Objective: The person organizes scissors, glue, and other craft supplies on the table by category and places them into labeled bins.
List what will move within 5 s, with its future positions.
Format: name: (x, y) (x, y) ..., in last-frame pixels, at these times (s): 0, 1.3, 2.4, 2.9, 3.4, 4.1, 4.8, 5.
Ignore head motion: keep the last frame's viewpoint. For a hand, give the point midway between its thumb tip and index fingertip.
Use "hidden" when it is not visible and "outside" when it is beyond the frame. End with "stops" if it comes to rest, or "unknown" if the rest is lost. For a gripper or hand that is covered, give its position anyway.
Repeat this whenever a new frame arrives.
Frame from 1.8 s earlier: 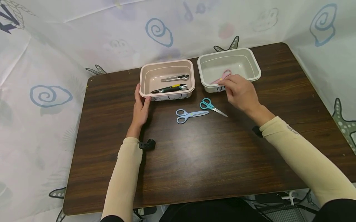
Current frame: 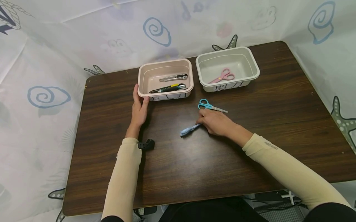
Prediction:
pale blue scissors with blade cover: (192, 129) (218, 80) (226, 76) stops
teal-handled scissors: (211, 107) (211, 107) (211, 107) (211, 107) (211, 107) (211, 107) (211, 112) (213, 114)
right hand: (195, 124) (226, 77) (231, 68) (235, 69) (221, 86) (210, 108) (211, 111) (211, 113)

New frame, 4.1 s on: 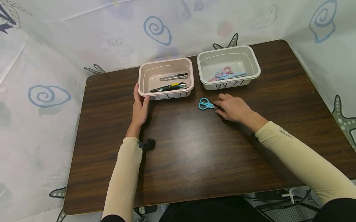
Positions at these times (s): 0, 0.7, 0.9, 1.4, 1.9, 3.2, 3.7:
teal-handled scissors: (212, 106) (212, 111) (213, 113) (211, 122) (215, 102) (230, 77) (229, 78)
right hand: (210, 107) (212, 110) (212, 112) (211, 121) (214, 103) (228, 72) (228, 73)

